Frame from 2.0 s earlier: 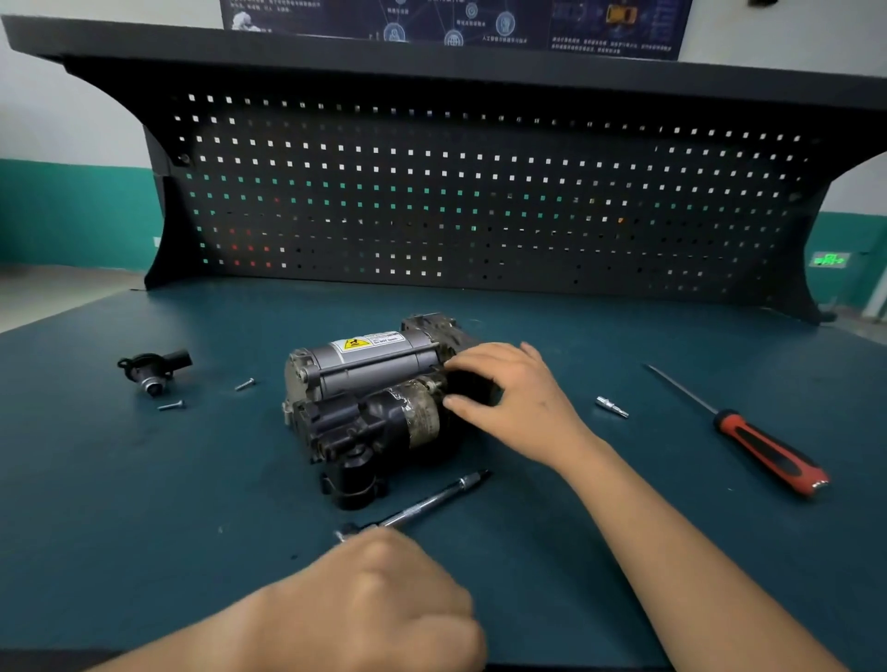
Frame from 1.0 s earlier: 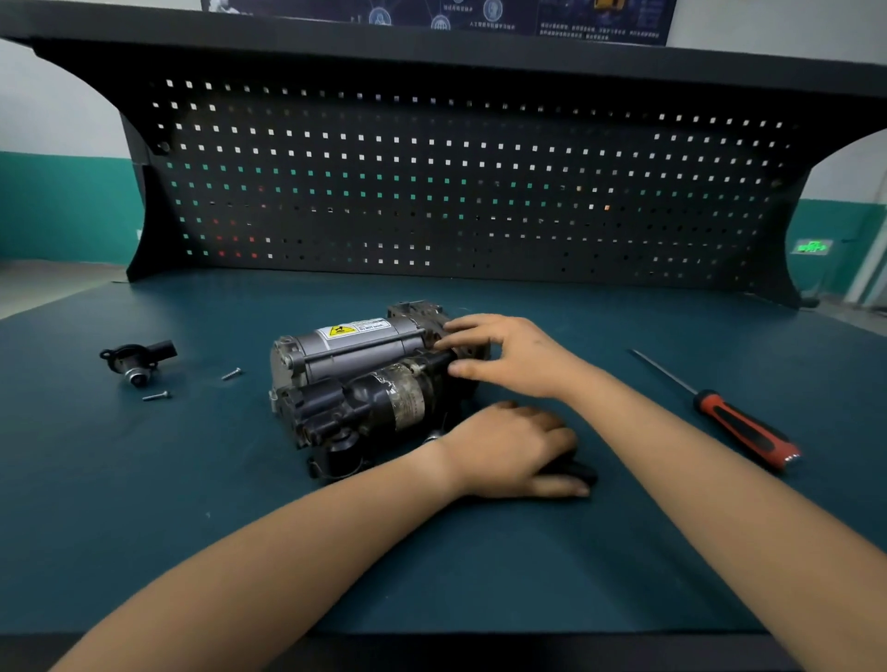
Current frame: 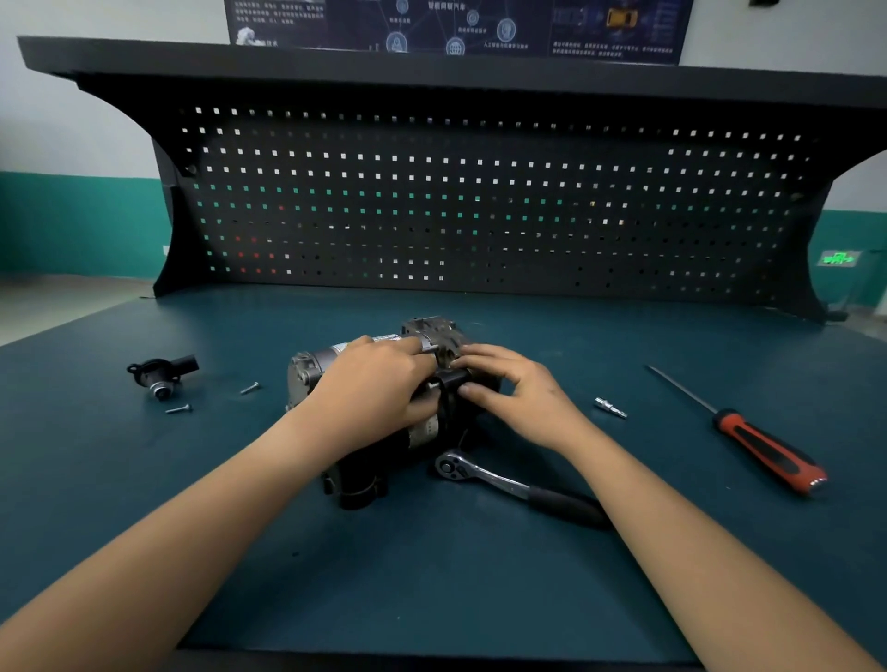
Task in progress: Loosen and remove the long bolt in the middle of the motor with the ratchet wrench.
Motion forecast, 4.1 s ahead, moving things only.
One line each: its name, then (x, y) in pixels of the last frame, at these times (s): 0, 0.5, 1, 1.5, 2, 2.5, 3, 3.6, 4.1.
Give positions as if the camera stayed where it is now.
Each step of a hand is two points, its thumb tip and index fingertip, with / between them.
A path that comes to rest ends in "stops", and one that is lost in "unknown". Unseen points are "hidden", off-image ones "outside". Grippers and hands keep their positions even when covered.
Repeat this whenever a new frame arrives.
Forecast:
long steel bolt: (434, 380) (194, 423) (53, 472) outside stops
black cylindrical housing with worn label: (391, 443) (391, 443) (391, 443) (391, 443) (358, 439) (339, 445) (315, 446) (286, 451) (51, 374)
metal coil spring: hidden hidden hidden hidden hidden (454, 432) (434, 422) (425, 413) (334, 399)
left hand: (445, 372)/(433, 357) (174, 430)/(174, 425) (37, 474)/(47, 465) (313, 486)/(283, 389) (316, 445)/(287, 408) (290, 442)/(272, 405) (254, 426)/(254, 390) (218, 404)/(229, 375) outside/(8, 347)
right hand: (458, 386)/(446, 360) (461, 389)/(450, 355) (458, 398)/(455, 379) (446, 409)/(454, 394) (485, 423)/(445, 398) (475, 404)/(458, 388) (435, 405)/(424, 394) (438, 404)/(432, 397) (352, 410)/(354, 408)

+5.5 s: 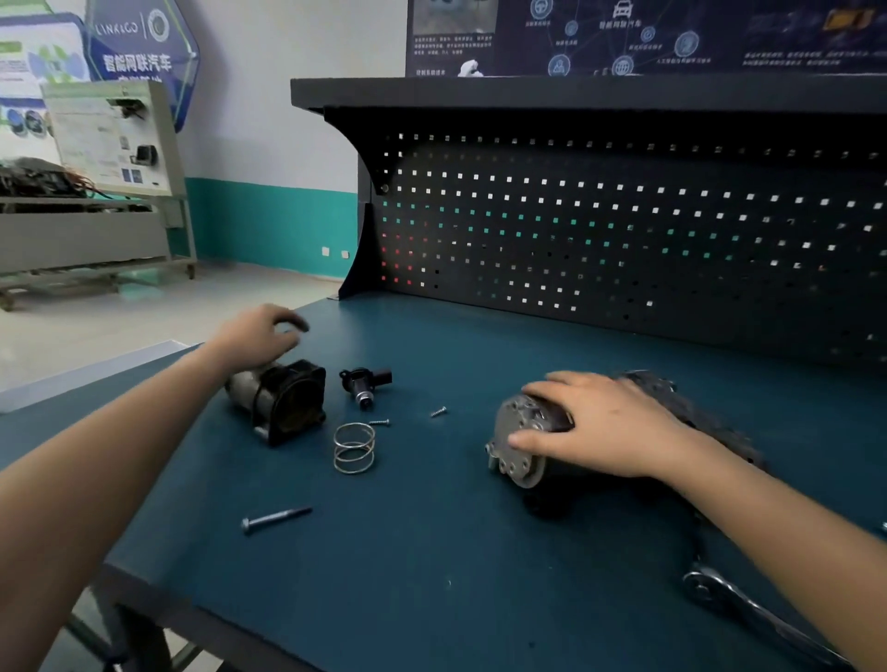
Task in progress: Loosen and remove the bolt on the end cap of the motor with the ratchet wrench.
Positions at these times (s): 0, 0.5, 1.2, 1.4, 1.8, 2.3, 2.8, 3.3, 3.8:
long steel bolt: (276, 518) (276, 518) (276, 518) (276, 518) (276, 518) (276, 518) (276, 518) (295, 516) (308, 440)
black cylindrical housing with worn label: (274, 395) (274, 395) (274, 395) (274, 395) (274, 395) (271, 393) (373, 384) stops
metal coil spring: (353, 448) (353, 448) (353, 448) (353, 448) (353, 448) (353, 448) (350, 445) (367, 450) (375, 450)
grey motor with yellow warning label: (610, 423) (610, 427) (648, 427) stops
small black plastic valve: (364, 384) (415, 385) (451, 379) stops
small silver screw: (380, 423) (380, 423) (403, 426) (412, 423) (428, 417) (448, 409) stops
small silver screw: (438, 412) (438, 412) (438, 412) (438, 412) (455, 420) (460, 440) (460, 440) hidden hidden
left hand: (295, 333)/(308, 327) (423, 382)/(405, 377) (384, 420)/(393, 418) (405, 405)/(421, 405) (440, 409)/(446, 411) (261, 349)/(242, 347) (368, 356)/(354, 343) (291, 520)/(300, 509) (295, 441)/(316, 434)
right hand: (506, 430)/(514, 379) (511, 431)/(510, 378) (552, 425)/(552, 376) (552, 426)/(554, 377) (552, 424)/(554, 376) (535, 424)/(546, 363) (352, 479)/(338, 425) (377, 472)/(354, 430) (386, 466)/(371, 435)

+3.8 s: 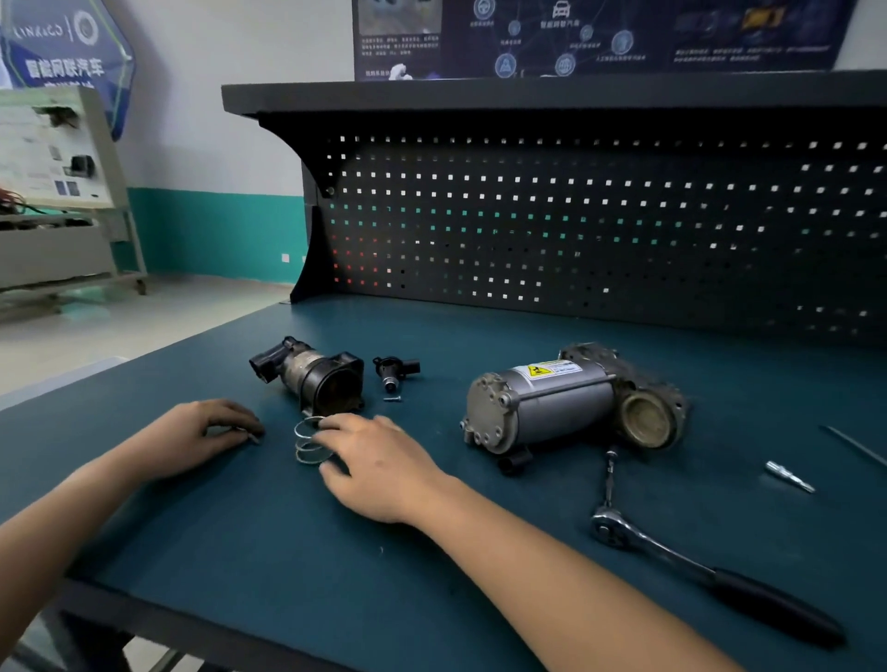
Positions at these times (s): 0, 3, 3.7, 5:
ratchet wrench with extension bar: (682, 561) (432, 476) (426, 423) (545, 489)
grey motor with yellow warning label: (565, 396) (565, 396) (598, 383) (611, 388)
left hand: (241, 441)/(262, 432) (340, 379)/(350, 387) (304, 263)/(333, 324) (483, 327)/(481, 412)
right hand: (323, 452)/(310, 426) (469, 460)/(478, 472) (535, 432)/(531, 368) (554, 437)/(545, 370)

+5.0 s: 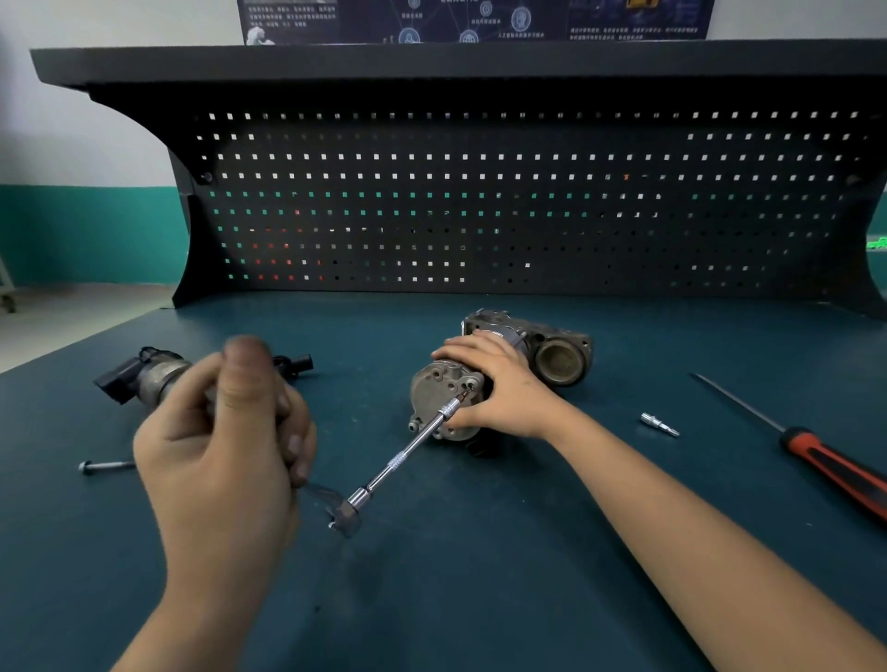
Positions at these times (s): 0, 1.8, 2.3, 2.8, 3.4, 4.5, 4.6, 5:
ratchet wrench with extension bar: (324, 499) hidden hidden (332, 495) (418, 437) (432, 447) (362, 482) (455, 420)
right hand: (440, 419)/(428, 352) (454, 404)/(444, 433) (446, 402)/(434, 414) (450, 403)/(440, 418) (486, 402)/(461, 347) (464, 395)/(462, 351) (469, 399)/(463, 355) (405, 406)/(400, 443)

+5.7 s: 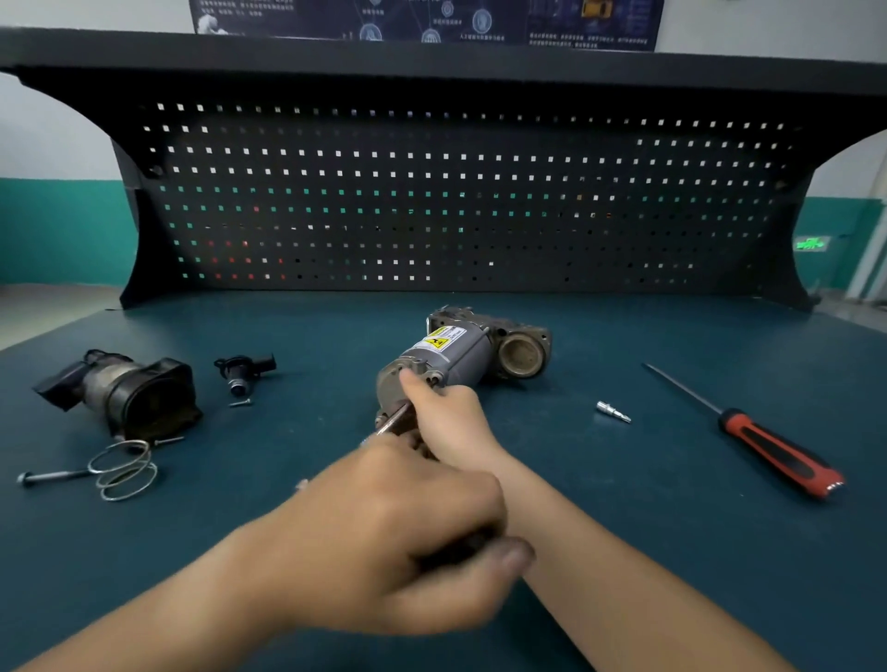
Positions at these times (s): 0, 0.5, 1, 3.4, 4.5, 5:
ratchet wrench with extension bar: (377, 435) (297, 456) (371, 470) (330, 497) (376, 455) (265, 436)
left hand: (491, 497)/(462, 526) (175, 260)/(216, 320) (442, 353)/(451, 442) (317, 328)/(338, 407) (425, 443)/(445, 456) (141, 262)/(178, 309)
right hand: (400, 377)/(398, 410) (416, 378)/(388, 399) (404, 385)/(389, 411) (404, 388)/(387, 403) (394, 392)/(390, 409) (403, 395)/(388, 400)

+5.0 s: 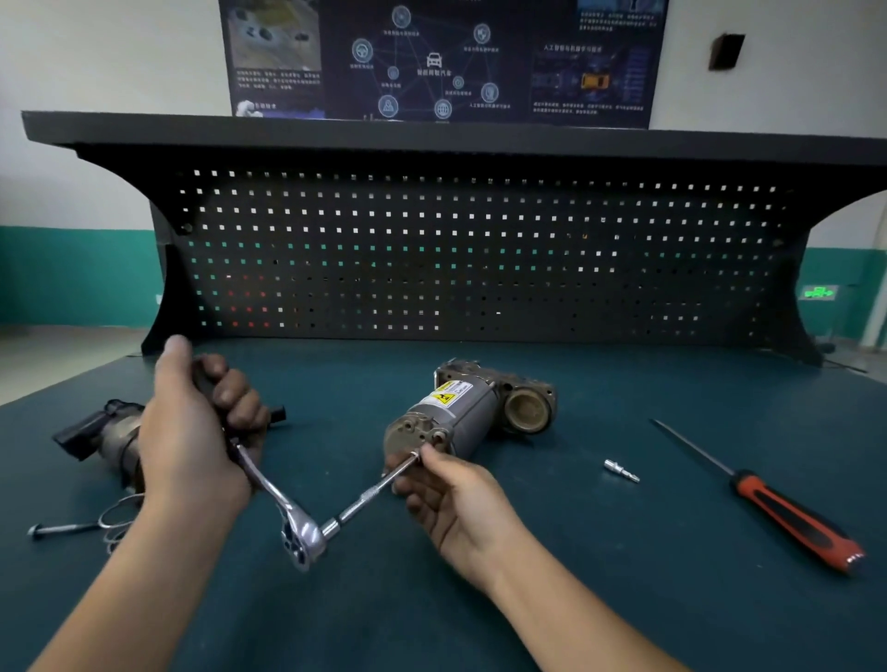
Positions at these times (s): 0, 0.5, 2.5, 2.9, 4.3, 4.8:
ratchet wrench with extension bar: (274, 495) (329, 552) (295, 510) (325, 560) (340, 596) (333, 553)
left hand: (174, 328)/(204, 373) (342, 397)/(347, 462) (212, 322)/(241, 395) (337, 395)/(340, 477) (451, 579)/(445, 599) (349, 397)/(333, 457)

